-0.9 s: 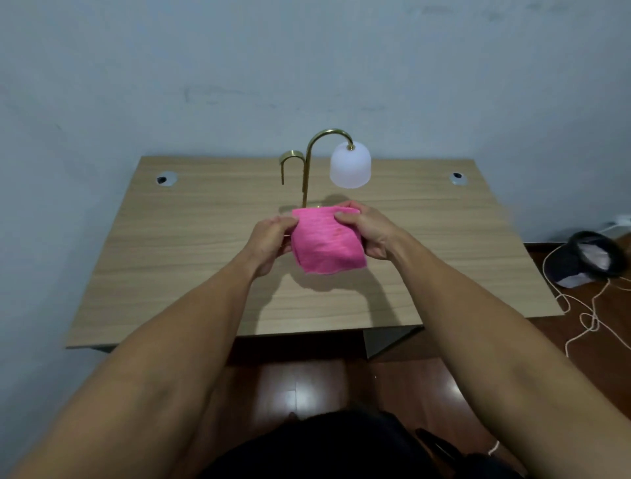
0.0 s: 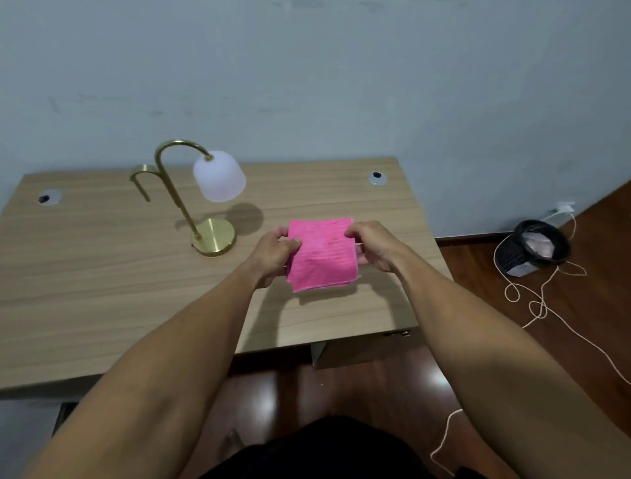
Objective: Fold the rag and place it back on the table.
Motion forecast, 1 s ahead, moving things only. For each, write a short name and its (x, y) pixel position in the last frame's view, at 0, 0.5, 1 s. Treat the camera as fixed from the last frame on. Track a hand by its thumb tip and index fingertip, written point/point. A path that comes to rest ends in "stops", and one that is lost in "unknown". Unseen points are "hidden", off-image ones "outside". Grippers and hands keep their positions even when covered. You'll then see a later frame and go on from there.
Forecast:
pink rag: (322, 254) (364, 268) (363, 279)
left hand: (299, 242)/(301, 238) (338, 253)/(337, 256) (339, 266)/(336, 268)
right hand: (349, 237)/(340, 240) (377, 244)/(375, 247) (386, 259)/(385, 255)

